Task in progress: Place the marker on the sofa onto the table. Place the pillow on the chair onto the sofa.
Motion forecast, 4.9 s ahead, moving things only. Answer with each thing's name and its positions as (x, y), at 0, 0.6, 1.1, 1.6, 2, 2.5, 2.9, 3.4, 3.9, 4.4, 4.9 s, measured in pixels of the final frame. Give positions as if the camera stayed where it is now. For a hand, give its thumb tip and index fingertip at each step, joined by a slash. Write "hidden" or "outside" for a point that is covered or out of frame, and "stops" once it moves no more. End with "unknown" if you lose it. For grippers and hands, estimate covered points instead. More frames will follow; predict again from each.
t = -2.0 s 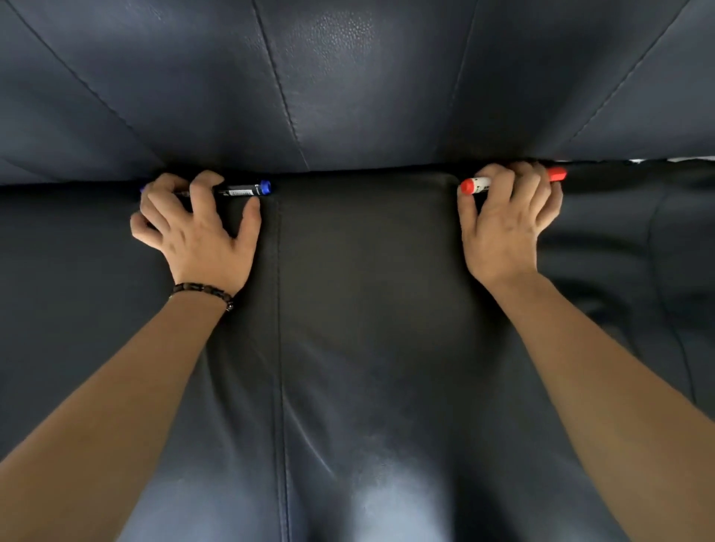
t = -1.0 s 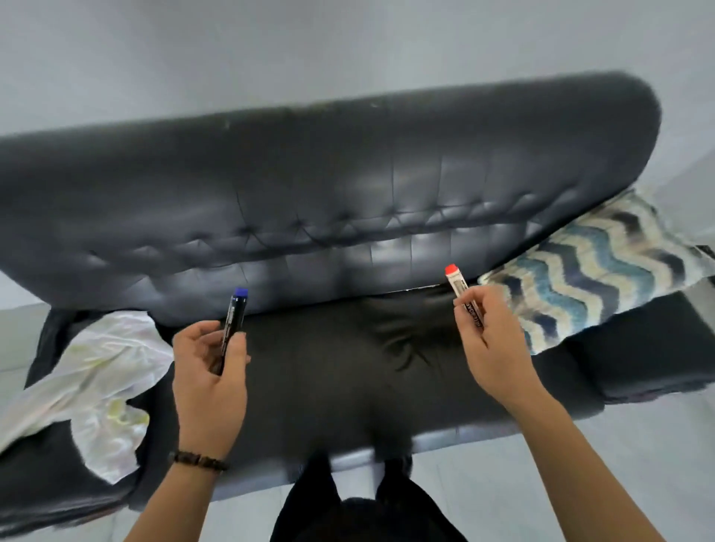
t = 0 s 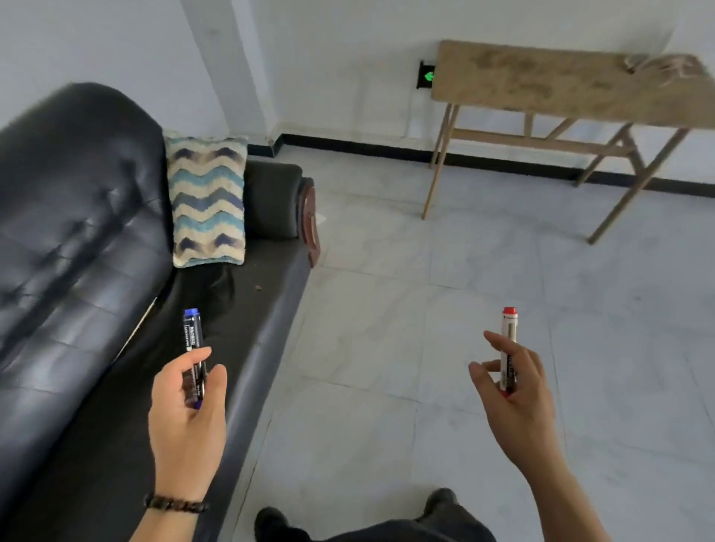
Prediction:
black marker with blue ends: (195, 359) (486, 219) (600, 82) (645, 11) (623, 15) (629, 40) (634, 64) (643, 63) (637, 64) stops
white marker with red ends: (508, 355) outside outside outside outside (679, 44) (660, 60) (656, 53) (656, 55) (656, 55) hidden
white marker with black cap: hidden (627, 66) (627, 66) (627, 66) (627, 66) (627, 66) (625, 61) (601, 71) stops
left hand: (225, 370)/(216, 351) (506, 228)/(506, 214) (613, 87)/(612, 80) (655, 18)/(662, 7) (634, 15)/(637, 8) (631, 39)/(640, 34) (638, 58)/(638, 58) (644, 52)/(641, 55) (632, 19)/(624, 19) (649, 20)/(636, 17) (675, 79)/(663, 76)
right hand: (474, 363)/(483, 334) (684, 269)/(698, 248) outside outside outside (678, 46)/(674, 44) (658, 57)/(657, 61) (659, 57)/(655, 61) (701, 30)/(699, 33) outside (687, 47)/(673, 41)

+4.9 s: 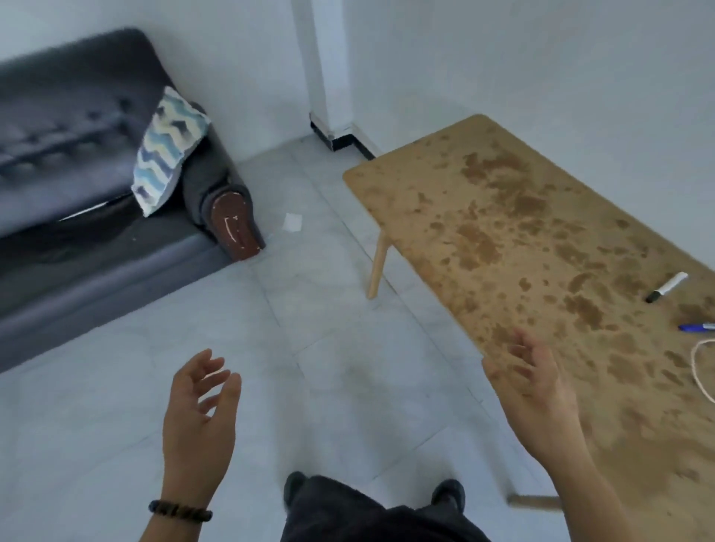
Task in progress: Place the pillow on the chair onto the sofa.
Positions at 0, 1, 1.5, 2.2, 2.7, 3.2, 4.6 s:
blue and cream zigzag pillow: (168, 151) (168, 151) (168, 151) (168, 151) (173, 145) (103, 140) (82, 190)
left hand: (235, 375)/(217, 350) outside (9, 142)/outside (116, 129)/(109, 127) (153, 165)/(143, 168) (74, 152)/(74, 155) (50, 209)/(34, 215)
right hand: (487, 360)/(511, 329) (129, 180)/(143, 160) (120, 113)/(128, 100) (152, 108)/(153, 101) (171, 140)/(182, 119) (126, 141)/(133, 132) (106, 200)/(125, 185)

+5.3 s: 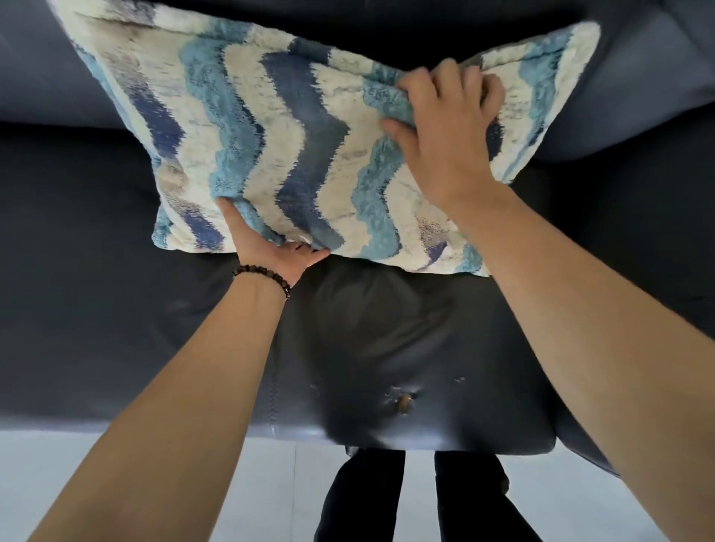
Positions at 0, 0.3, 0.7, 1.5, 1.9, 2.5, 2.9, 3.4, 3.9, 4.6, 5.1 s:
blue and cream zigzag pillow: (324, 145) (320, 110) (331, 113) (334, 134) stops
left hand: (231, 191)/(292, 193) (231, 166)/(273, 178) (198, 141)/(208, 173) (347, 308)/(310, 268) unknown
right hand: (388, 118)/(408, 85) (401, 88)/(425, 33) (474, 202)/(490, 210) (487, 298)/(511, 248) unknown

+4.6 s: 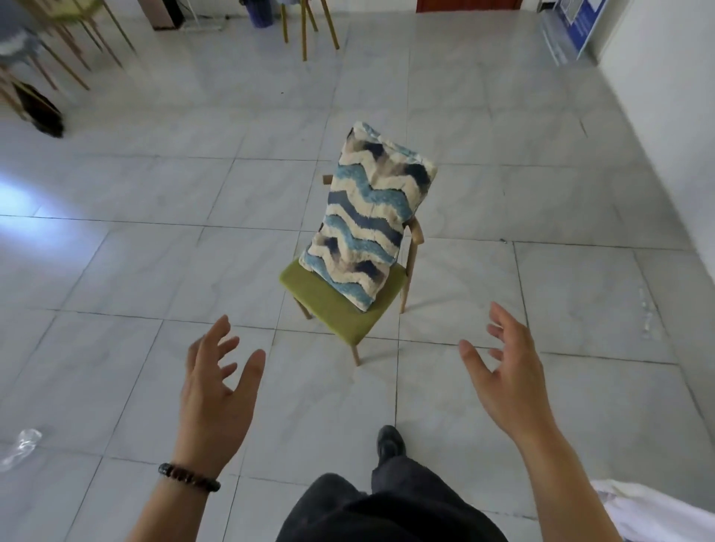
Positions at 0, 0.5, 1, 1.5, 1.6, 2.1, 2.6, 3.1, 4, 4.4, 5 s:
blue and cream zigzag pillow: (366, 215) (366, 215) (366, 215) (373, 198) (373, 182) (385, 156) (436, 349) outside hidden hidden outside
left hand: (257, 353)/(227, 314) (252, 187)/(244, 169) (333, 156)/(327, 148) (355, 155)/(343, 164) (353, 136)/(343, 146) (353, 106)/(356, 101) (416, 271)/(432, 256) outside unknown
right hand: (465, 343)/(492, 302) (370, 196)/(394, 175) (380, 182)/(420, 181) (385, 171)/(426, 175) (388, 154)/(431, 157) (380, 144)/(436, 149) (395, 399)/(456, 507) unknown

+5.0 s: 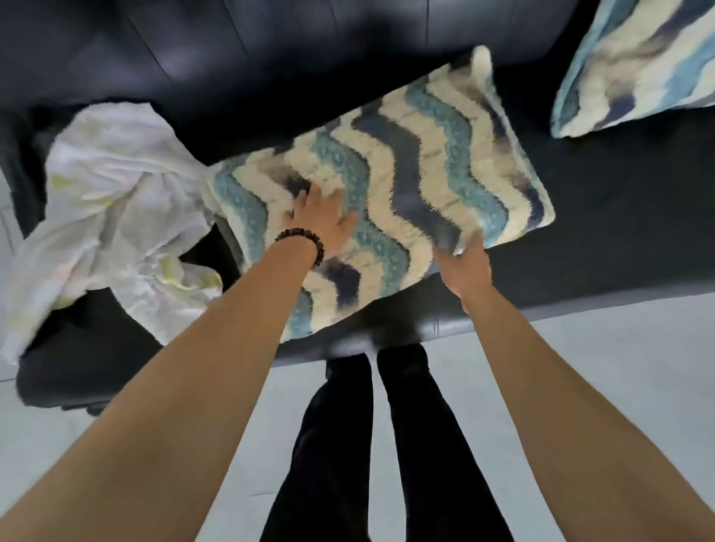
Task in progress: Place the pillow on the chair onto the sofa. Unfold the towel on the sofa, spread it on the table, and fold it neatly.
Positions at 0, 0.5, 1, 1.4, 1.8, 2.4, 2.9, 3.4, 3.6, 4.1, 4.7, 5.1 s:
blue and cream zigzag pillow: (380, 196) (381, 193) (384, 129) (373, 47) (370, 49) (405, 43) (398, 50) (421, 34) stops
white towel with pastel patches: (117, 218) (117, 218) (117, 218) (117, 218) (117, 218) (117, 218) (117, 218) (117, 218) (117, 218) (117, 218) (141, 281) (116, 306)
left hand: (351, 209)/(338, 181) (301, 174)/(273, 156) (285, 100)/(285, 97) (310, 75)/(281, 17) (269, 28)/outside (291, 39)/(243, 51) (327, 103)/(300, 49) (289, 225)/(263, 191) (210, 302)/(175, 267) (40, 296)/outside (46, 350)/(25, 353) (31, 396)/(28, 395)
right hand: (433, 239)/(480, 232) (396, 135)/(436, 97) (482, 73)/(485, 74) (472, 69)/(501, 20) (439, 95)/(454, 10) (441, 139)/(481, 74) (416, 94)/(450, 31) (415, 211)/(433, 174) (362, 274)/(380, 227) (122, 263)/(109, 218) (124, 295)/(132, 280) (112, 375)/(114, 353)

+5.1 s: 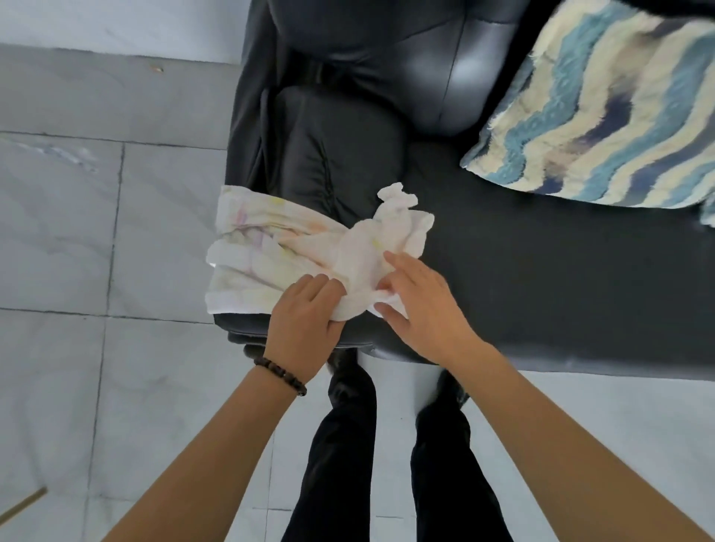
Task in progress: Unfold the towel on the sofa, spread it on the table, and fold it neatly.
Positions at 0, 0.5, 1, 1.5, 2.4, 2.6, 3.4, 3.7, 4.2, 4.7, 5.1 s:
white towel with pastel patches: (330, 255) outside hidden outside hidden hidden hidden outside outside outside outside

